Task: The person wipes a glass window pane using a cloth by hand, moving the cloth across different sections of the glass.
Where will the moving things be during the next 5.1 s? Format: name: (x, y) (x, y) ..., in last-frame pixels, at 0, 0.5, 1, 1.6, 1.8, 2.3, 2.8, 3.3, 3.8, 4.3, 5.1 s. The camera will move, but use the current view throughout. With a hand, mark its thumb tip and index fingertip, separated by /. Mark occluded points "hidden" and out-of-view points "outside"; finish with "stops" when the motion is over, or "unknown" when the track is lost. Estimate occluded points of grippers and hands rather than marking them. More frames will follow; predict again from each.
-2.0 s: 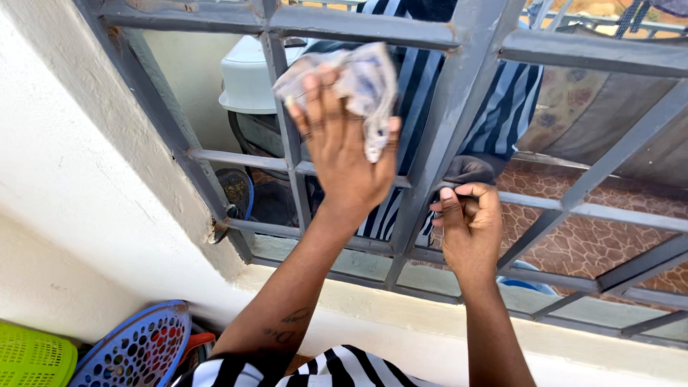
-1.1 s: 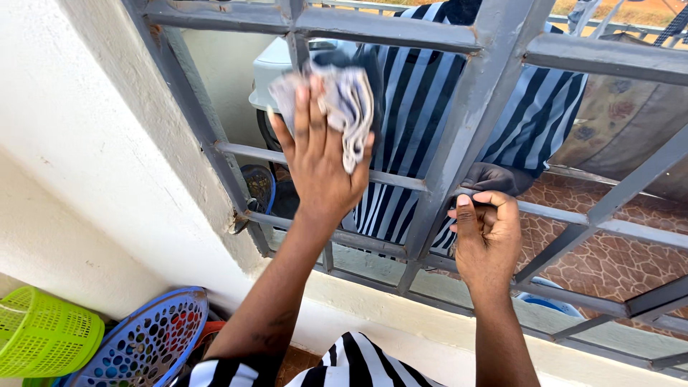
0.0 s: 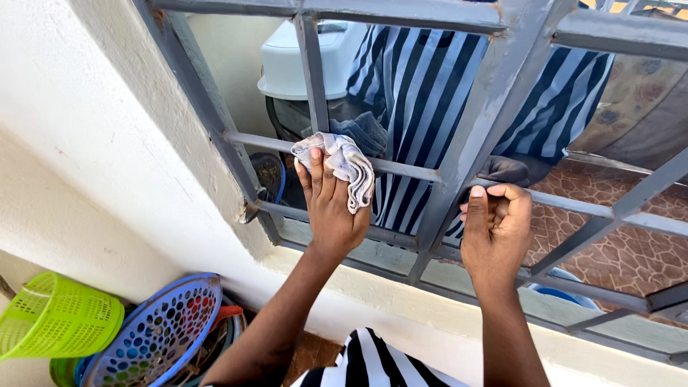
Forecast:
light grey patterned cloth: (339, 161) (349, 157) (423, 180) (374, 171) (420, 189) (401, 183) (300, 181) (274, 139) (234, 118) (190, 69) (291, 132)
left hand: (369, 184)/(348, 147) (378, 182)/(356, 145) (433, 206)/(432, 165) (393, 199)/(383, 169) (417, 215)/(414, 181) (396, 205)/(397, 171) (292, 185)/(303, 170) (307, 167)/(273, 132) (270, 146)/(241, 111) (261, 99)/(223, 62) (317, 174)/(301, 137)
right hand: (476, 195)/(489, 192) (472, 196)/(485, 194) (472, 194)/(485, 195) (473, 198)/(485, 199) (476, 196)/(484, 200) (473, 197)/(481, 199) (443, 208)/(446, 211) (351, 199)/(379, 163) (354, 199)/(383, 161) stops

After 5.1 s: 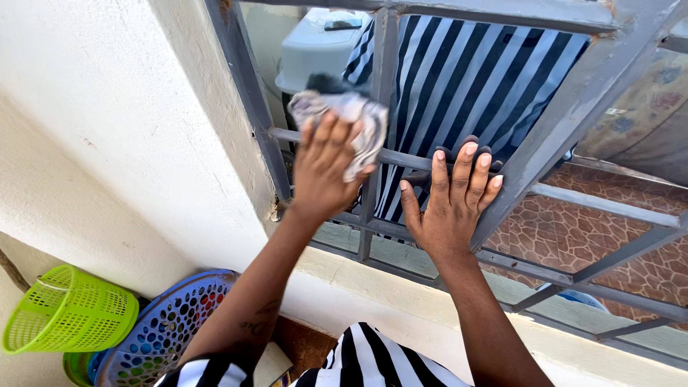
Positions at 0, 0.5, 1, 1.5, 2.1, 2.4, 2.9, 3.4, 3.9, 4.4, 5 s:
light grey patterned cloth: (346, 120) (328, 138) (332, 144) (326, 141) (268, 88) (322, 137) (315, 94) (348, 141) (284, 132) (328, 143) (280, 126)
left hand: (372, 165)/(356, 127) (355, 174)/(336, 133) (356, 179)/(338, 141) (354, 167)/(339, 134) (308, 113)/(279, 80) (363, 156)/(335, 118) (361, 127)/(341, 80) (370, 171)/(360, 140) (316, 148)/(298, 130) (347, 164)/(326, 146) (313, 134)/(289, 119)

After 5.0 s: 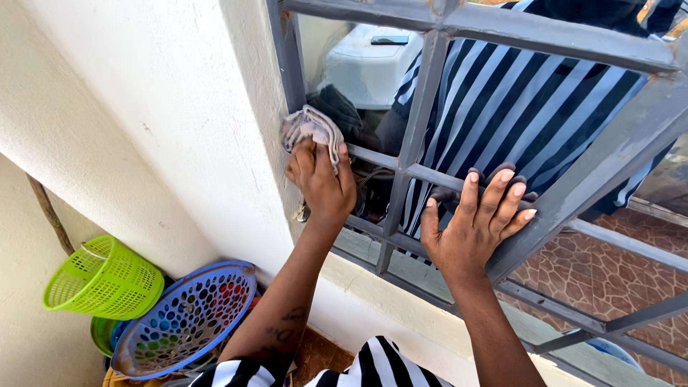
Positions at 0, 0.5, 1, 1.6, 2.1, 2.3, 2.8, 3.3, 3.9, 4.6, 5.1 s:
light grey patterned cloth: (312, 129) (308, 91) (401, 59) (347, 59) (362, 48) (405, 66) (376, 56) (362, 77) (492, 131) (587, 90) (629, 114)
left hand: (343, 140)/(321, 123) (345, 107)/(313, 89) (426, 95)/(396, 63) (400, 89)/(368, 64) (402, 81)/(377, 58) (428, 102)/(403, 79) (425, 105)/(402, 63) (396, 130)/(371, 94) (500, 187)/(506, 135) (584, 161)/(582, 102) (607, 183)/(638, 122)
right hand: (434, 206)/(475, 173) (437, 204)/(479, 172) (434, 202)/(479, 171) (435, 201)/(476, 169) (435, 201)/(476, 170) (435, 203)/(477, 171) (435, 201)/(476, 170) (436, 201)/(477, 169) (451, 217)/(493, 179) (595, 251)/(628, 239) (585, 260)/(612, 246)

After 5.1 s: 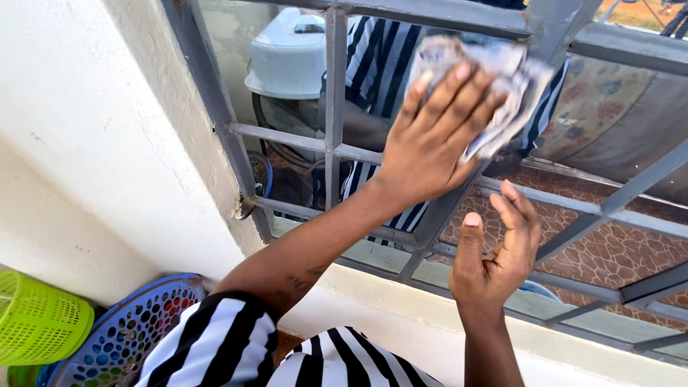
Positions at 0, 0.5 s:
light grey patterned cloth: (489, 86) (377, 147)
left hand: (486, 148)/(495, 92) (397, 183)/(384, 148)

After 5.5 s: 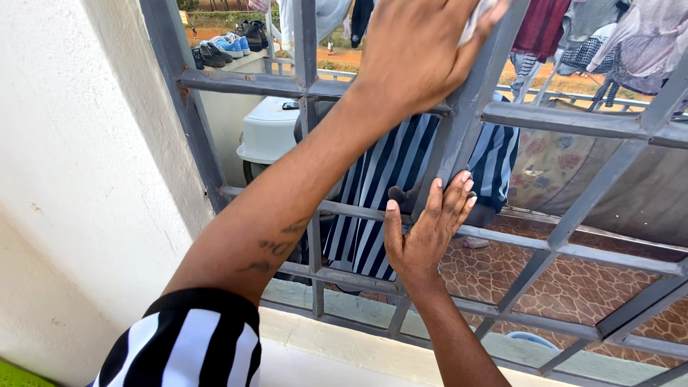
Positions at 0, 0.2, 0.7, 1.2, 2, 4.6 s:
light grey patterned cloth: hidden (446, 24) (350, 34) (428, 101) (318, 81) hidden
right hand: (394, 206)/(438, 180) (394, 207)/(437, 180) (394, 209)/(435, 183) (391, 209)/(436, 185) (396, 211)/(432, 188) (462, 200)/(507, 168)

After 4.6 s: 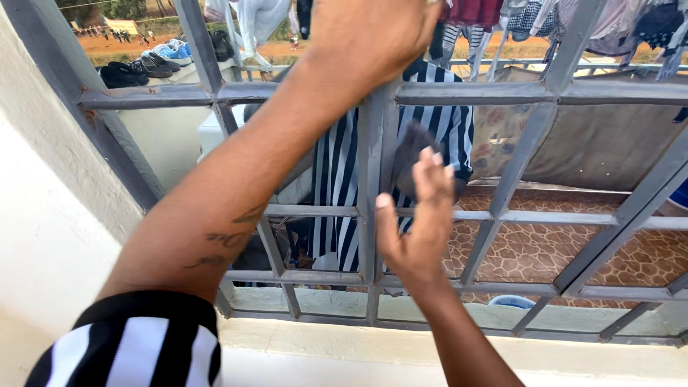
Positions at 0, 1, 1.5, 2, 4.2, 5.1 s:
left hand: (448, 40)/outside (586, 9)/outside unknown
right hand: (386, 198)/(422, 161) (516, 142)/(568, 106) (513, 147)/(565, 111) (513, 152)/(561, 115) (500, 171)/(551, 140) (494, 179)/(540, 146)

